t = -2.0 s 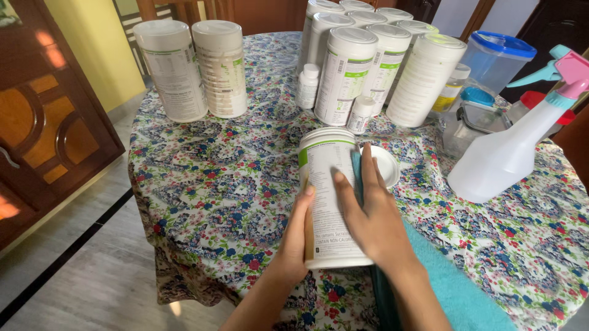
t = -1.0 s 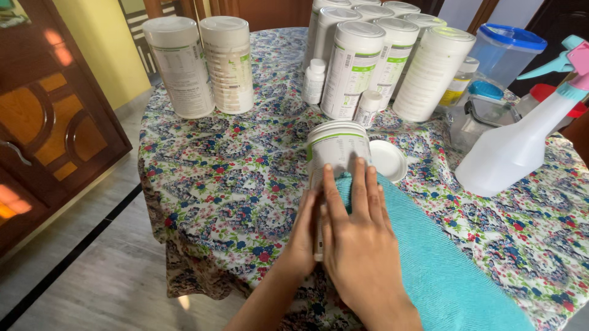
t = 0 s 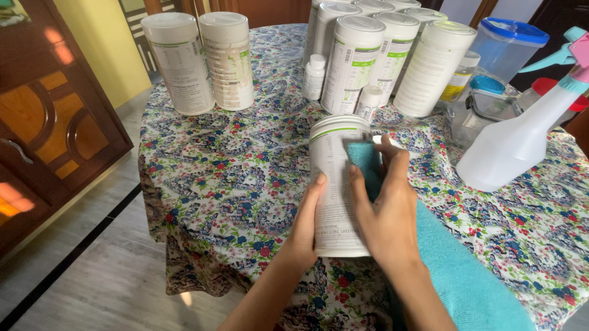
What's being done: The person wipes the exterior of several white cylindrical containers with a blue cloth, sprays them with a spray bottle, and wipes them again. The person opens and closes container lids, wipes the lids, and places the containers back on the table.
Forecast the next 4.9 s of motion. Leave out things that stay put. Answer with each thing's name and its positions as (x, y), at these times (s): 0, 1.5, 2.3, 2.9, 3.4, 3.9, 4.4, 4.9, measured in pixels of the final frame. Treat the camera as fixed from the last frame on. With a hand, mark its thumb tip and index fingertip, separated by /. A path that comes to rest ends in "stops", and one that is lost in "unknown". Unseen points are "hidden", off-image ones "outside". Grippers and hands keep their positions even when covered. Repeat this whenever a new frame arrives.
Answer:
teal cloth: (442, 257) (434, 258) (431, 247) (429, 252) (444, 271) (444, 271) (437, 242) (428, 253)
left hand: (318, 179)/(340, 179) (313, 183)/(341, 175) (308, 183)/(337, 168) (307, 177)/(347, 182) (317, 181)/(345, 177) (314, 182)/(343, 184) (321, 177)/(351, 173) (309, 184)/(342, 172)
right hand: (356, 169)/(381, 148) (334, 211)/(361, 167) (310, 206)/(336, 161) (315, 208)/(345, 162) (349, 175)/(378, 142) (348, 183)/(373, 149) (325, 161)/(343, 122) (299, 214)/(327, 164)

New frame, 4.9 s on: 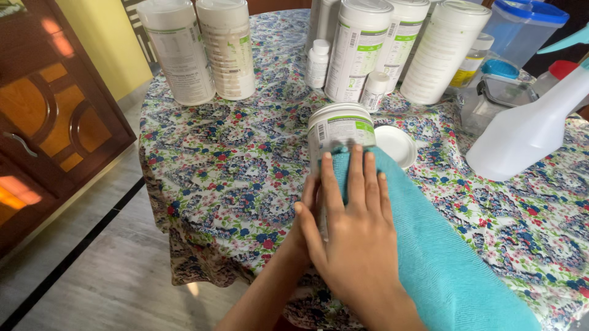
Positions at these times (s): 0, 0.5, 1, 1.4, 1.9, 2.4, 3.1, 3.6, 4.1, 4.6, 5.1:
white canister with green label: (339, 170) (338, 179) (331, 179) (341, 178) (338, 174) (364, 179) (367, 170) (365, 171) (373, 176) (365, 175) (361, 176)
teal cloth: (437, 248) (457, 273) (446, 243) (469, 281) (444, 259) (472, 273) (470, 260) (474, 271) (498, 297) (467, 257) (481, 277)
left hand: (311, 175)/(346, 163) (318, 174)/(338, 169) (309, 172)/(340, 165) (318, 173)/(324, 164) (356, 203)/(299, 149) (387, 137)/(340, 88) (368, 136)/(350, 125) (363, 134)/(347, 126) (394, 141)/(350, 113) (361, 140)/(345, 105) (357, 137)/(347, 108)
right hand: (300, 207)/(330, 154) (347, 170)/(374, 133) (305, 166)/(322, 121) (357, 168)/(383, 142) (442, 162)/(447, 137) (429, 159)/(437, 139) (417, 165)/(424, 128) (415, 175)/(425, 134) (413, 200)/(438, 151) (415, 148)/(410, 116) (419, 187)/(429, 142)

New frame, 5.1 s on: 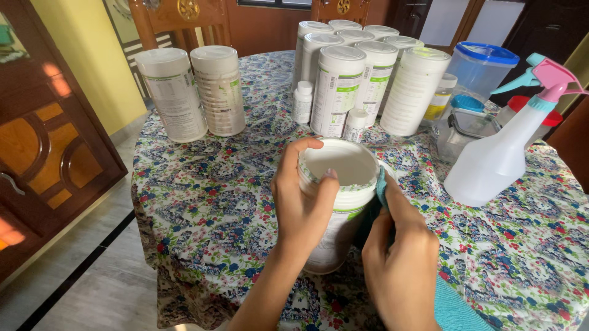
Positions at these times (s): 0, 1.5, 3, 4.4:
white canister with green label: (335, 206) (331, 204) (324, 197) (273, 165)
teal cloth: (444, 296) (447, 301) (425, 280) (410, 281)
left hand: (329, 171)/(319, 146) (318, 168)/(320, 143) (306, 154)/(304, 135) (361, 204)/(364, 192)
right hand: (386, 214)/(392, 174) (379, 222)/(387, 174) (352, 219)/(345, 211) (370, 214)/(372, 210)

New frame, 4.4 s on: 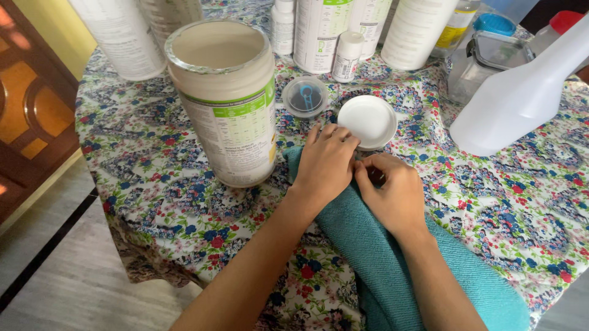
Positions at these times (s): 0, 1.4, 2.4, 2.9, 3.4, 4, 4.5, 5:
teal cloth: (400, 248) (453, 240) (450, 231) (433, 222) (430, 220) (435, 214) (438, 220) (436, 224)
white round lid: (367, 122) (333, 165) (335, 162) (332, 160) (333, 162) (336, 160) (342, 159) (344, 159)
left hand: (350, 157)/(355, 141) (307, 134)/(332, 133) (313, 137)/(340, 138) (311, 139)/(339, 142) (313, 137)/(336, 137) (315, 137)/(340, 141) (317, 138)/(344, 141) (325, 136)/(350, 139)
right hand: (359, 169)/(362, 164) (370, 181)/(387, 135) (365, 174)/(361, 158) (333, 186)/(324, 170) (339, 156)/(329, 142) (344, 167)/(333, 148) (351, 161)/(343, 146) (363, 150)/(357, 134)

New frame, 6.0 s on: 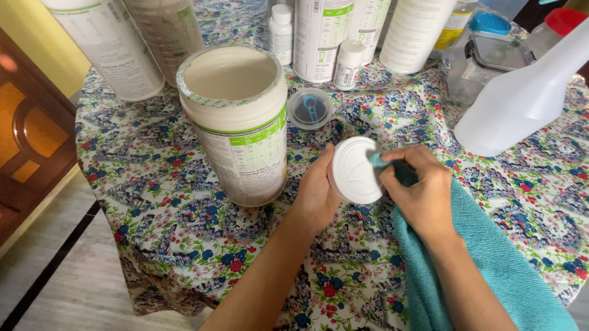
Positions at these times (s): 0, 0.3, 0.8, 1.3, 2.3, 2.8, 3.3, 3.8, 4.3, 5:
white canister with green label: (240, 131) (240, 131) (240, 131) (240, 131) (240, 131) (240, 131) (240, 131) (240, 131) (270, 151) (291, 160)
teal cloth: (474, 253) (475, 246) (483, 255) (474, 279) (459, 279) (483, 314) outside stops
white round lid: (359, 170) (360, 168) (360, 162) (332, 152) (336, 159) (344, 162) (381, 132) (397, 47) (257, 56) (262, 93)
left hand: (328, 147)/(357, 148) (328, 145)/(356, 146) (318, 139)/(349, 136) (319, 131)/(344, 132) (302, 135)/(341, 132) (317, 137)/(333, 122) (428, 167)/(342, 102) (419, 134)/outside (290, 155)/(199, 58) (309, 169)/(235, 71)
right hand: (387, 168)/(386, 157) (355, 193)/(352, 180) (388, 160)/(390, 145) (338, 195)/(341, 172) (355, 174)/(347, 161) (354, 145)/(344, 141) (437, 97)/(390, 108) outside (246, 100)/(243, 8) (254, 159)/(229, 72)

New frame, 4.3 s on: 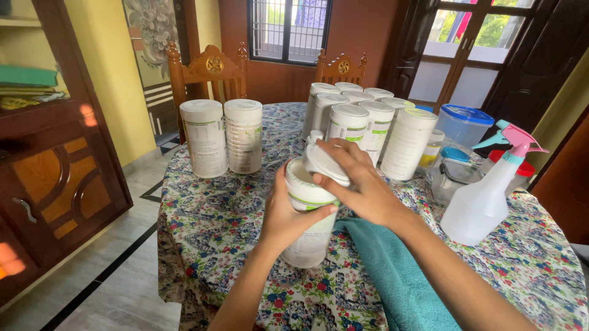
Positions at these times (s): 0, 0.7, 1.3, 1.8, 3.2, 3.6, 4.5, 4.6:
white canister with green label: (309, 216) (322, 224) (327, 224) (328, 225) (319, 203) (238, 180) (203, 149) (203, 148)
white round lid: (326, 165) (326, 179) (336, 180) (336, 182) (328, 161) (238, 140) (199, 116) (199, 116)
left hand: (333, 211)/(292, 161) (341, 220)/(308, 169) (348, 222)/(317, 174) (349, 221)/(315, 172) (331, 240)/(284, 187) (250, 207)/(215, 170) (211, 172)/(188, 144) (213, 171)/(191, 144)
right hand: (320, 181)/(321, 146) (320, 207)/(312, 169) (324, 205)/(343, 161) (339, 216)/(362, 177) (312, 179)/(340, 141) (237, 177)/(268, 123) (236, 162)/(255, 140) (236, 162)/(255, 139)

